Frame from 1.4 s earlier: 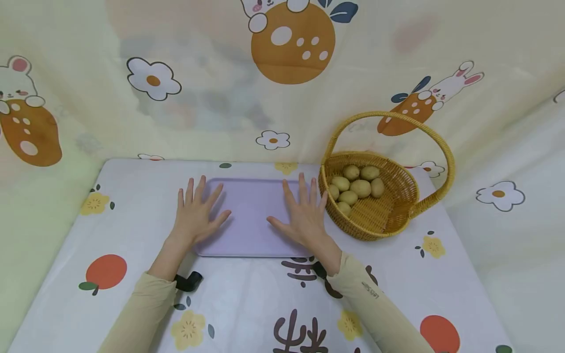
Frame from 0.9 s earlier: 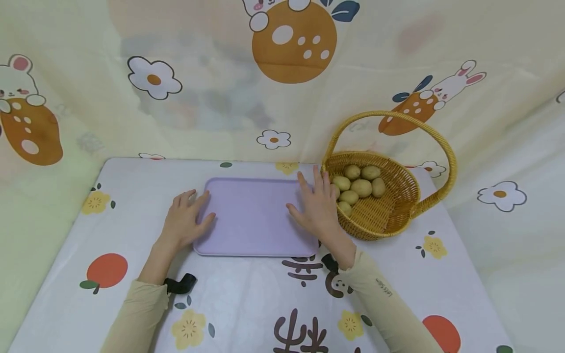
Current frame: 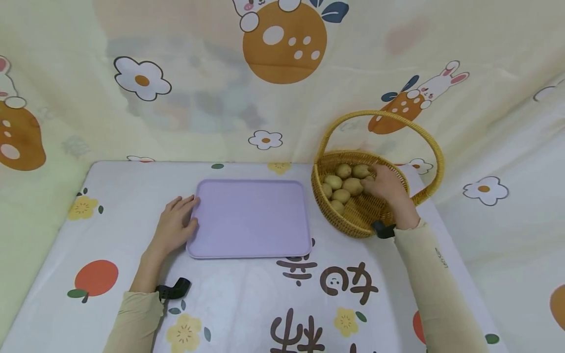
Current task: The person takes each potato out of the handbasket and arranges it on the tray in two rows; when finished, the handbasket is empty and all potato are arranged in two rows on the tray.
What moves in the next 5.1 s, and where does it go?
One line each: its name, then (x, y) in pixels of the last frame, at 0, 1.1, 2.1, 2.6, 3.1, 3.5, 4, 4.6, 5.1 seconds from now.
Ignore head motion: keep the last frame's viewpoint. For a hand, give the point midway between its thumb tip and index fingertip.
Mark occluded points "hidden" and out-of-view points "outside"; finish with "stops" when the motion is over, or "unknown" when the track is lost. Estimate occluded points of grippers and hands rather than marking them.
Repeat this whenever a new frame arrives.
yellow potato: (368, 183) (368, 177) (289, 172) (254, 186) (229, 192) (218, 193) (217, 194) (208, 192) (215, 193)
right hand: (372, 175) (375, 170) (299, 168) (264, 182) (241, 188) (230, 189) stops

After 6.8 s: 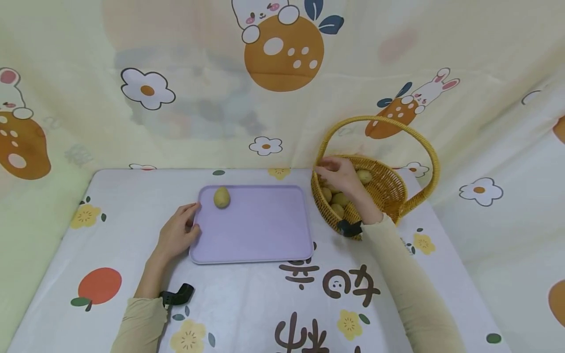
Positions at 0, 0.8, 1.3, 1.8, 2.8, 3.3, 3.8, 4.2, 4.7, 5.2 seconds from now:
yellow potato: (351, 190) (351, 190) (351, 190) (351, 190) (349, 182) (344, 180) (332, 178) (315, 176) (282, 184) (257, 196)
right hand: (325, 165) (363, 176) (364, 183) (361, 185) (360, 177) (354, 175) (345, 172) (327, 172) (293, 180) (270, 191)

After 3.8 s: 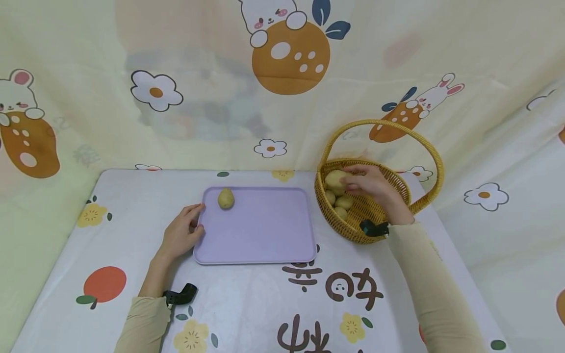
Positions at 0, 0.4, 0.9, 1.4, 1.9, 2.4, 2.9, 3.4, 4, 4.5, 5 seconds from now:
yellow potato: (336, 180) (319, 179) (286, 186) (261, 198) (249, 198) (243, 197) stops
right hand: (349, 175) (331, 174) (297, 182) (274, 192) (262, 192) (257, 193) (256, 194) (263, 189) (315, 165) (357, 182) (353, 196)

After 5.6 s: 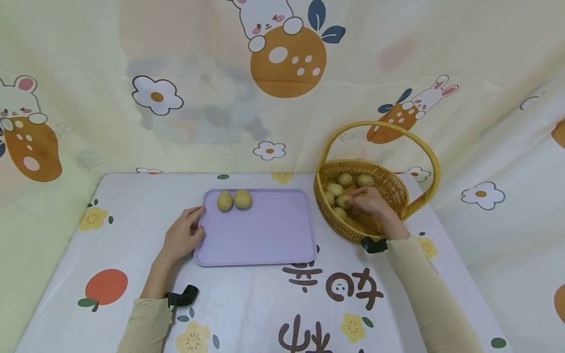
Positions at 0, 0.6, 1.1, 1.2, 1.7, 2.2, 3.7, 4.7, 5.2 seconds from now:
yellow potato: (344, 201) (333, 182) (282, 186) (272, 189) (259, 198) stops
yellow potato: (340, 214) (340, 214) (340, 214) (340, 214) (340, 214) (340, 214) (340, 214) (337, 200) (316, 186)
right hand: (354, 198) (342, 179) (294, 185) (285, 187) (269, 194) (269, 195) (347, 202) (344, 195) (325, 182)

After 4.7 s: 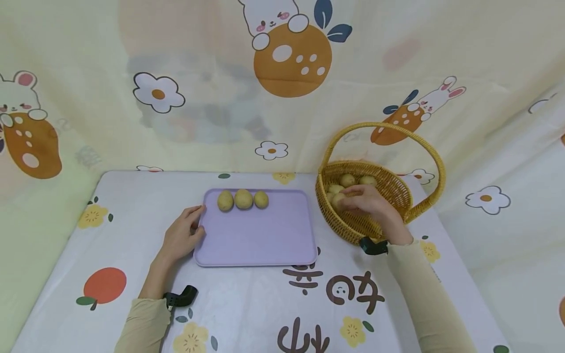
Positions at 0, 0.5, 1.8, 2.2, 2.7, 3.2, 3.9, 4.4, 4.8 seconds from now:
yellow potato: (339, 202) (319, 187) (275, 200) stops
yellow potato: (330, 198) (330, 198) (330, 198) (330, 198) (330, 198) (330, 198) (332, 198) (333, 191) (322, 187)
right hand: (347, 196) (327, 183) (286, 196) (289, 193) (310, 177) (342, 189) (339, 193) (344, 186) (333, 183)

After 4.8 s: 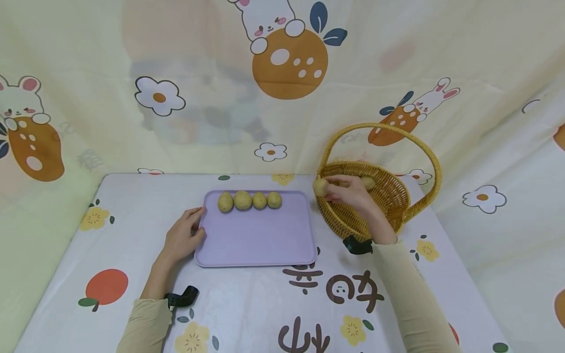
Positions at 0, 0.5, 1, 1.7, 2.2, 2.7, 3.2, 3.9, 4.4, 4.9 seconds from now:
yellow potato: (320, 187) (272, 206) (233, 225) (227, 227) (221, 229) stops
right hand: (331, 183) (283, 203) (245, 222) (237, 226) (234, 226) (238, 223) (286, 187) (346, 181) (343, 190) (341, 191)

